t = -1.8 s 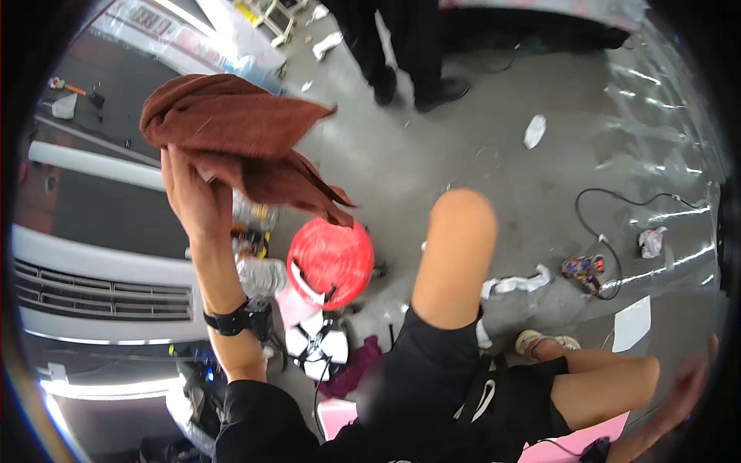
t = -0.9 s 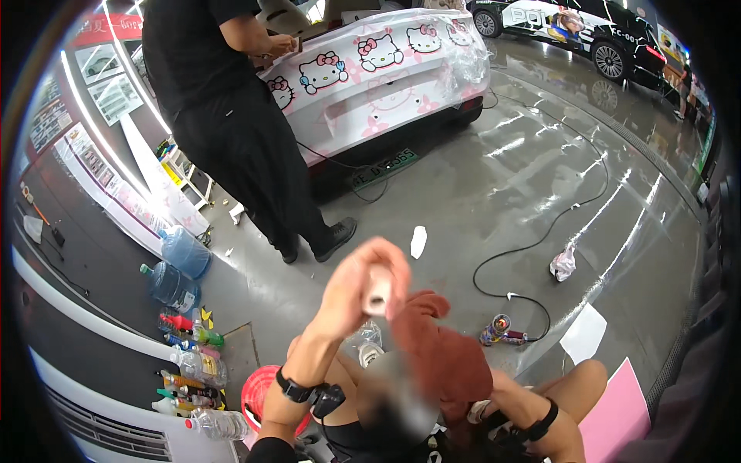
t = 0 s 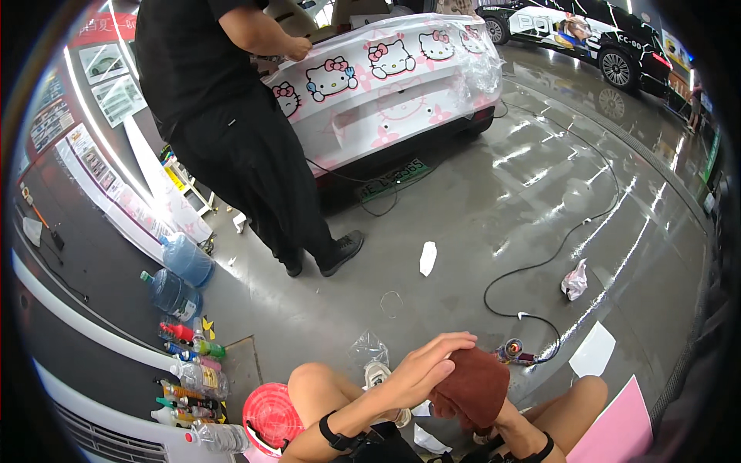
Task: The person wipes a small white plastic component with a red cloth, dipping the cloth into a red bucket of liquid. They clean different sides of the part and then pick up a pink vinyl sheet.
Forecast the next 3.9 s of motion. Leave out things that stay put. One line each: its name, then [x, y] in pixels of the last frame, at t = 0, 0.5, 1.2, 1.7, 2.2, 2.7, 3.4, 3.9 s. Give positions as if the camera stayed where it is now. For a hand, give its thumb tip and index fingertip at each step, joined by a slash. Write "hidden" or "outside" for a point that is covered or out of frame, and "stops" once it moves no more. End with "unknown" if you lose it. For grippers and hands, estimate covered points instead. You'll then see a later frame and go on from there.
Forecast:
reddish-brown cloth: [472, 387] [468, 377] [476, 376] [477, 371] [470, 376] [480, 374] [498, 358] [505, 354]
small white plastic component: [450, 354] [444, 348] [454, 345] [450, 350] [444, 352] [451, 350] [460, 346] [462, 320]
left hand: [451, 363]/[470, 343] [442, 345]/[461, 329] [443, 334]/[468, 331] [459, 362]/[470, 329] [439, 358]/[457, 349] [451, 336]/[481, 339] [477, 384]/[475, 319] [446, 318]/[450, 308]
right hand: [446, 408]/[442, 396] [443, 380]/[439, 363] [449, 380]/[445, 359] [451, 377]/[450, 359] [442, 385]/[438, 372] [452, 375]/[455, 358] [465, 368]/[462, 349] [474, 359]/[484, 336]

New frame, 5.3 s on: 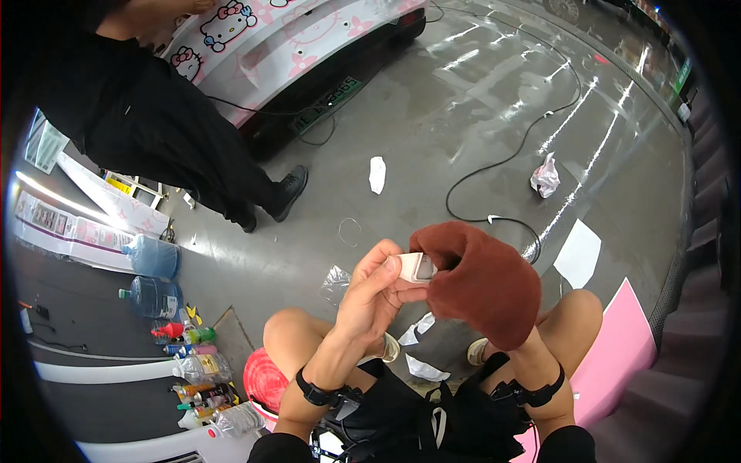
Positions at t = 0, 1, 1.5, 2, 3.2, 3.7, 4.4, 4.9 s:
reddish-brown cloth: [480, 280] [471, 289] [463, 290] [464, 290] [467, 289] [472, 289] [478, 270] [469, 284]
small white plastic component: [415, 267] [414, 279] [408, 279] [402, 281] [407, 279] [413, 283] [409, 256] [408, 274]
left hand: [390, 257]/[400, 260] [407, 277]/[402, 274] [399, 276]/[396, 273] [397, 278]/[393, 274] [400, 274]/[400, 271] [408, 280]/[405, 275] [375, 250]/[396, 247] [378, 259]/[397, 263]
right hand: [428, 280]/[429, 255] [432, 294]/[429, 277] [419, 286]/[417, 269] [411, 292]/[415, 274] [413, 295]/[415, 273] [424, 296]/[425, 279] [433, 273]/[428, 249] [423, 285]/[415, 264]

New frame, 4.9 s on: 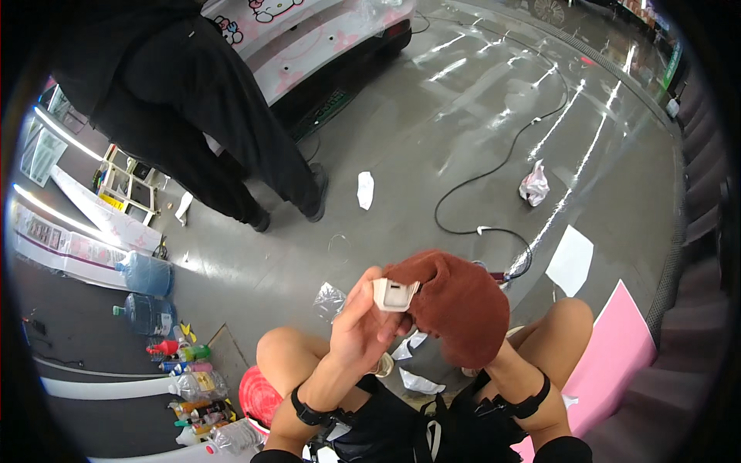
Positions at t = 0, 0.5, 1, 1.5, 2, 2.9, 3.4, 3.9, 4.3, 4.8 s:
reddish-brown cloth: [455, 303] [457, 308] [465, 307] [449, 310] [447, 317] [443, 317] [438, 320] [437, 321] [441, 305] [460, 287]
small white plastic component: [394, 295] [397, 302] [402, 310] [396, 296] [397, 300] [397, 319] [390, 320] [388, 322] [381, 301] [330, 274]
left hand: [363, 281]/[382, 284] [365, 290]/[379, 294] [372, 299]/[386, 301] [367, 303]/[376, 296] [376, 308]/[377, 301] [375, 330]/[372, 314] [367, 334]/[367, 316] [362, 332]/[363, 314] [351, 320]/[361, 300] [303, 292]/[316, 273]
right hand: [409, 305]/[400, 285] [412, 307]/[409, 288] [416, 317]/[410, 301] [404, 298]/[391, 279] [394, 311]/[385, 270] [389, 322]/[380, 287] [386, 333]/[379, 297] [383, 338]/[372, 292] [394, 307]/[387, 282] [409, 301]/[402, 284]

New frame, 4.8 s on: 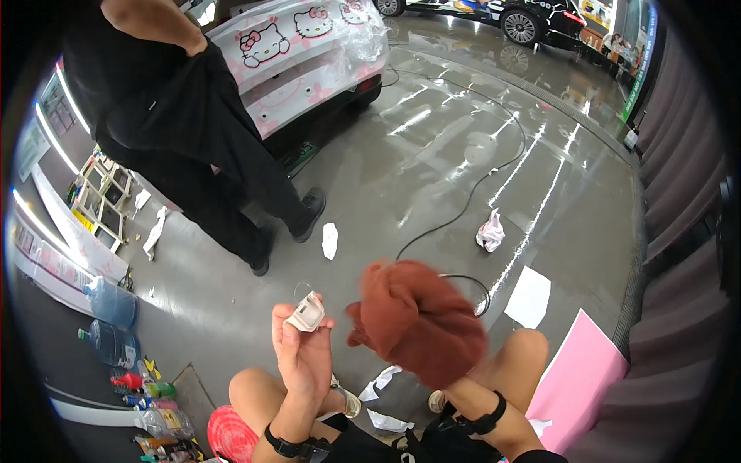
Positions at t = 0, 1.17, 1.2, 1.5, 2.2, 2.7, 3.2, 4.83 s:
reddish-brown cloth: [419, 319] [394, 337] [398, 337] [393, 359] [406, 345] [378, 341] [414, 337] [420, 330]
small white plastic component: [307, 313] [338, 327] [338, 328] [336, 340] [360, 334] [349, 330] [383, 349] [363, 344]
left hand: [284, 327]/[293, 312] [346, 343]/[328, 313] [347, 343]/[327, 312] [338, 345]/[334, 316] [362, 340]/[381, 311] [361, 331]/[351, 302] [388, 362]/[398, 304] [360, 353]/[361, 326]
right hand: [377, 333]/[371, 319] [360, 330]/[350, 306] [363, 332]/[348, 310] [365, 364]/[355, 347] [373, 359]/[367, 331] [356, 360]/[345, 331] [379, 345]/[375, 316] [380, 336]/[385, 311]

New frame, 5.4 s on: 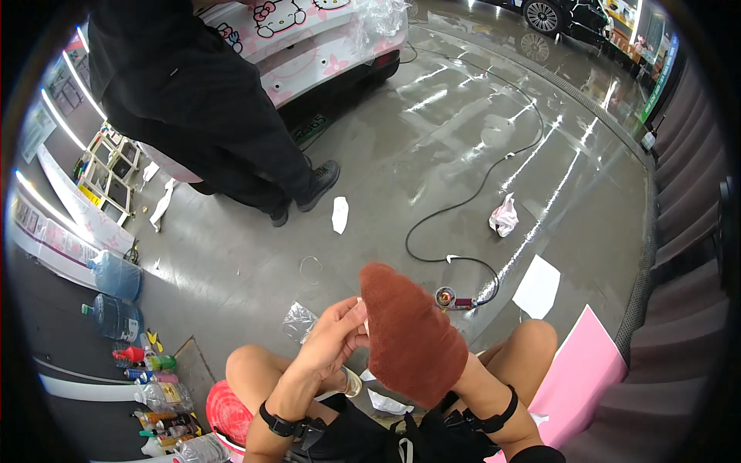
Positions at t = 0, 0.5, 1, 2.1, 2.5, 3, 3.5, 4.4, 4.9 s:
reddish-brown cloth: [410, 336] [431, 302] [414, 313] [429, 309] [416, 334] [420, 315] [413, 318] [414, 322] [413, 351]
small white plastic component: [364, 315] [389, 319] [362, 311] [396, 320] [372, 310] [376, 311] [371, 310] [368, 324] [375, 348]
left hand: [372, 314]/[374, 301] [377, 333]/[383, 312] [373, 333]/[360, 289] [388, 323]/[392, 301] [385, 319]/[385, 300] [381, 323]/[379, 299] [378, 322]/[379, 301] [385, 340]/[368, 302] [361, 354]/[393, 316]
right hand: [383, 349]/[385, 332] [393, 308]/[400, 289] [373, 330]/[369, 300] [392, 311]/[388, 288] [386, 323]/[386, 301] [384, 331]/[396, 319] [380, 321]/[387, 305] [377, 336]/[366, 301] [391, 364]/[376, 334]

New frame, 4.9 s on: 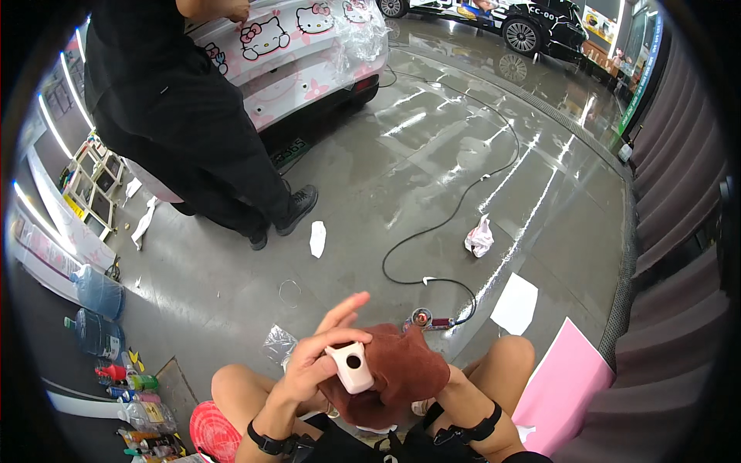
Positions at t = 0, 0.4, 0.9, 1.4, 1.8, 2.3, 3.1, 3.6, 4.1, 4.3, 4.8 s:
reddish-brown cloth: [391, 370] [390, 347] [400, 343] [409, 341] [402, 377] [381, 331] [328, 336] [337, 342] [348, 330] [359, 335] [360, 327]
small white plastic component: [352, 366] [351, 347] [382, 336] [406, 349] [420, 382] [410, 313] hidden hidden [344, 312] [350, 312] [364, 310]
left hand: [339, 372]/[368, 336] [362, 367]/[365, 316] [381, 361]/[370, 324] [386, 356]/[391, 344] [398, 392]/[406, 375] [385, 331]/[386, 299] [313, 322]/[310, 305] [347, 328]/[341, 310] [359, 339]/[355, 310] [368, 361]/[372, 335] [366, 318]/[360, 293]
right hand: [370, 383]/[354, 354] [350, 375]/[337, 349] [364, 345]/[374, 330] [371, 358]/[385, 312] [375, 396]/[372, 366] [401, 300]/[401, 297] [328, 362]/[318, 331] [339, 357]/[333, 325] [354, 330]/[348, 300] [374, 313]/[365, 292] [363, 321]/[362, 293]

